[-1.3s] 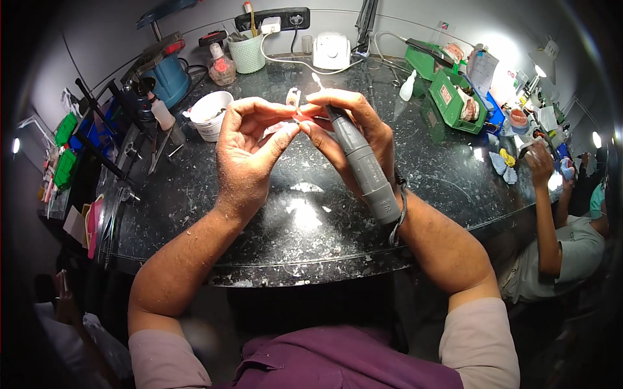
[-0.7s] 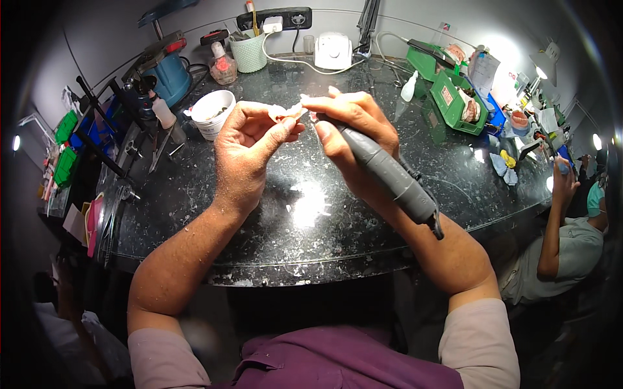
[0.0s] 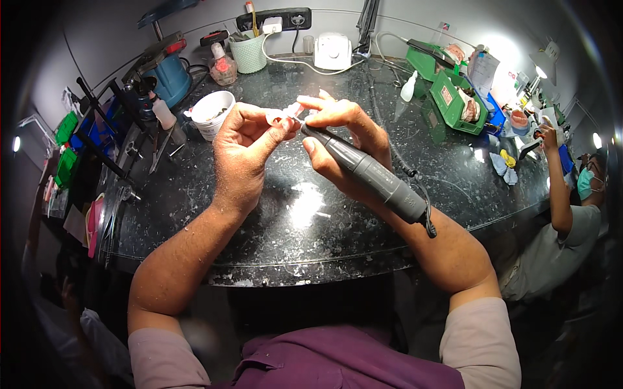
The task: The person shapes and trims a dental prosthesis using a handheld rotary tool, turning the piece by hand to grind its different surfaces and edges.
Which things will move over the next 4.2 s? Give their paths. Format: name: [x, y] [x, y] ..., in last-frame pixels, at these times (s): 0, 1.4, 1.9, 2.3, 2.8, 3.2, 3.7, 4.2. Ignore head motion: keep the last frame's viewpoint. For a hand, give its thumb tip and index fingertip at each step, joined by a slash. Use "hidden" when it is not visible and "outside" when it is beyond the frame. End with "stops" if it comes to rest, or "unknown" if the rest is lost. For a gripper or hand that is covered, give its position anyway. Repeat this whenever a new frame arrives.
gray handheld rotary tool: [368, 172] [347, 175] [365, 178] [364, 176] [363, 175] [361, 175] [355, 181] [349, 186]
pink partial denture: [285, 115] [260, 117] [275, 114] [275, 120] [277, 120] [276, 118] [282, 119] [282, 119]
left hand: [285, 121]/[274, 117] [258, 118]/[253, 108] [277, 123]/[272, 102] [282, 121]/[278, 102] [284, 120]/[279, 101] [282, 120]/[271, 99] [285, 122]/[280, 102] [281, 123]/[277, 109]
right hand: [308, 143]/[315, 120] [298, 144]/[307, 123] [304, 149]/[309, 121] [310, 145]/[311, 122] [307, 148]/[308, 124] [302, 146]/[308, 124] [303, 151]/[306, 129] [293, 161]/[295, 136]

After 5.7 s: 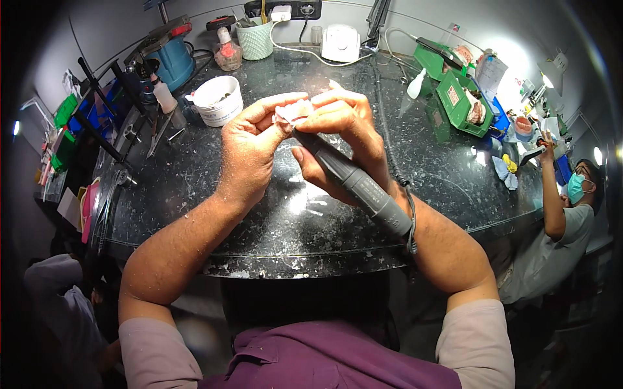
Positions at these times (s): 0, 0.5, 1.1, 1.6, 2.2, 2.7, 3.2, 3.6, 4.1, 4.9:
gray handheld rotary tool: [353, 181] [354, 180] [354, 182] [355, 183] [358, 183] [356, 181] [359, 178] [360, 177] [363, 178] [366, 179]
left hand: [293, 113]/[299, 94] [290, 110]/[301, 94] [289, 113]/[299, 100] [291, 110]/[301, 97] [290, 109]/[300, 91] [290, 107]/[298, 91] [291, 108]/[295, 103] [287, 107]/[287, 107] [287, 109]/[283, 105] [293, 113]/[289, 106]
right hand: [301, 148]/[301, 125] [299, 153]/[301, 127] [300, 151]/[302, 127] [301, 153]/[303, 129] [302, 154]/[302, 131] [303, 148]/[306, 125] [306, 141]/[310, 118] [308, 143]/[310, 118] [307, 146]/[314, 118] [309, 147]/[314, 122]

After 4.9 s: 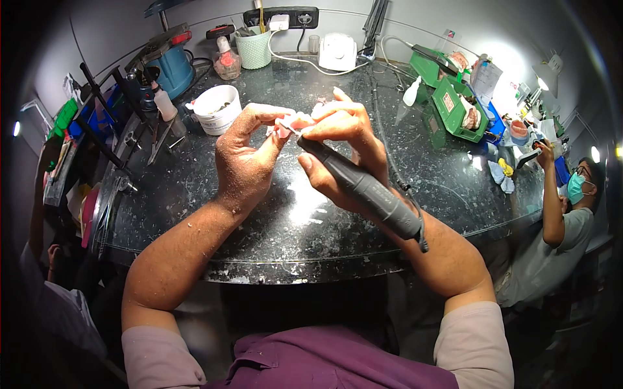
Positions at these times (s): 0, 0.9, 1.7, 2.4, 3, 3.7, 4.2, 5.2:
gray handheld rotary tool: [362, 187] [363, 187] [363, 186] [363, 187] [365, 184] [374, 176] [381, 152] [399, 147]
pink partial denture: [292, 124] [292, 123] [292, 123] [292, 122] [292, 121] [294, 123] [307, 119] [305, 110]
left hand: [291, 123]/[287, 116] [288, 124]/[287, 116] [290, 124]/[288, 115] [290, 124]/[288, 115] [289, 122]/[285, 117] [289, 125]/[286, 110] [287, 113]/[306, 103] [279, 108]/[286, 104]
right hand: [307, 156]/[311, 132] [304, 157]/[312, 134] [304, 158]/[314, 136] [304, 154]/[314, 133] [312, 152]/[317, 126] [314, 140]/[330, 114] [322, 114]/[328, 88] [338, 102]/[339, 79]

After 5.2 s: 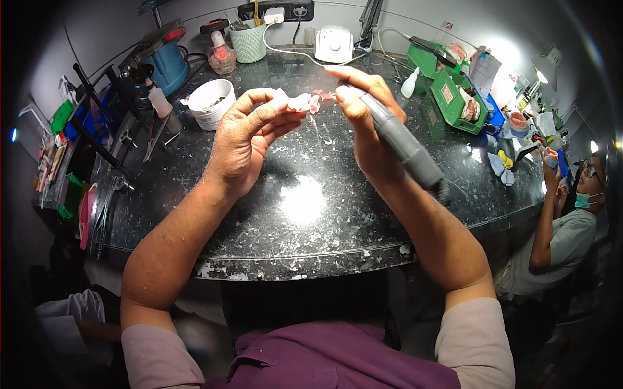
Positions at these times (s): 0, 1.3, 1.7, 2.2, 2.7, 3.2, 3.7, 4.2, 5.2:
gray handheld rotary tool: [398, 139] [359, 163] [358, 163] [356, 165] [358, 162] [358, 164] [363, 161] [367, 160] [357, 166]
pink partial denture: [301, 102] [287, 98] [288, 96] [289, 96] [292, 96] [292, 92] [295, 91] [297, 91] [302, 96]
left hand: [274, 101]/[282, 96] [265, 101]/[273, 101] [265, 100]/[272, 99] [265, 105]/[268, 100] [269, 106]/[274, 102] [272, 104]/[280, 100] [274, 103]/[284, 99] [275, 102]/[286, 98] [290, 116]/[288, 107]
right hand: [335, 93]/[336, 69] [312, 128]/[316, 103] [311, 129]/[317, 103] [309, 131]/[313, 104] [310, 131]/[313, 106] [309, 131]/[314, 105] [314, 128]/[320, 102] [317, 125]/[324, 100] [306, 135]/[310, 108]

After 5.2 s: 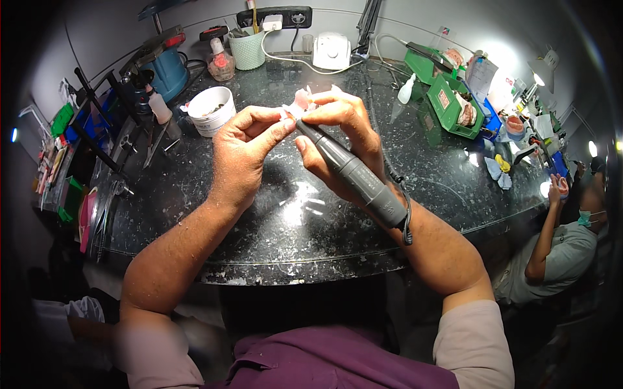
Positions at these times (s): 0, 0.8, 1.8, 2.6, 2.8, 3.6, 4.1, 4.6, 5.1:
gray handheld rotary tool: [352, 172] [352, 173] [354, 173] [359, 170] [359, 171] [362, 173] [360, 170] [360, 172] [377, 144]
pink partial denture: [299, 104] [293, 105] [289, 108] [290, 110] [289, 111] [289, 110] [290, 107] [287, 109] [303, 116]
left hand: [287, 124]/[285, 115] [285, 125]/[285, 118] [284, 123]/[285, 115] [288, 124]/[284, 118] [287, 124]/[284, 119] [288, 125]/[285, 118] [285, 124]/[282, 118] [285, 126]/[283, 118] [297, 137]/[291, 123]
right hand: [303, 143]/[307, 116] [301, 144]/[304, 121] [301, 145]/[305, 120] [302, 142]/[311, 116] [301, 145]/[308, 118] [302, 148]/[307, 122] [302, 145]/[311, 117] [300, 148]/[307, 121] [317, 111]/[321, 91]

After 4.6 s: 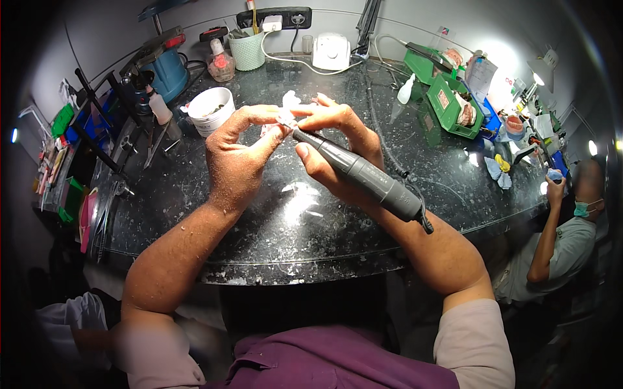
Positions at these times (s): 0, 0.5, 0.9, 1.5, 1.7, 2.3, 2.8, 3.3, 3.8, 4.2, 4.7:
gray handheld rotary tool: [360, 172] [377, 144] [361, 148] [370, 129] [365, 135] [376, 121] [382, 126] [407, 137] [403, 141] stops
pink partial denture: [287, 110] [303, 116] [298, 116] [299, 110] [301, 112] [302, 110] [303, 109] [305, 117] [307, 126] [310, 131] [297, 129]
left hand: [285, 126]/[283, 118] [297, 137]/[291, 123] [292, 125]/[294, 107] [281, 114]/[286, 105] [285, 119]/[288, 108] [286, 117]/[286, 100] [284, 116]/[285, 100] [279, 131]/[263, 99] [278, 145]/[253, 108] [283, 162]/[262, 116] [286, 136]/[281, 123]
right hand: [300, 148]/[307, 122] [317, 112]/[321, 92] [306, 120]/[311, 95] [316, 114]/[320, 95] [316, 115]/[319, 93] [324, 106]/[318, 92] [324, 103]/[317, 91] [340, 125]/[338, 71] [339, 148]/[342, 72] [357, 127]/[335, 87] [340, 102]/[327, 86]

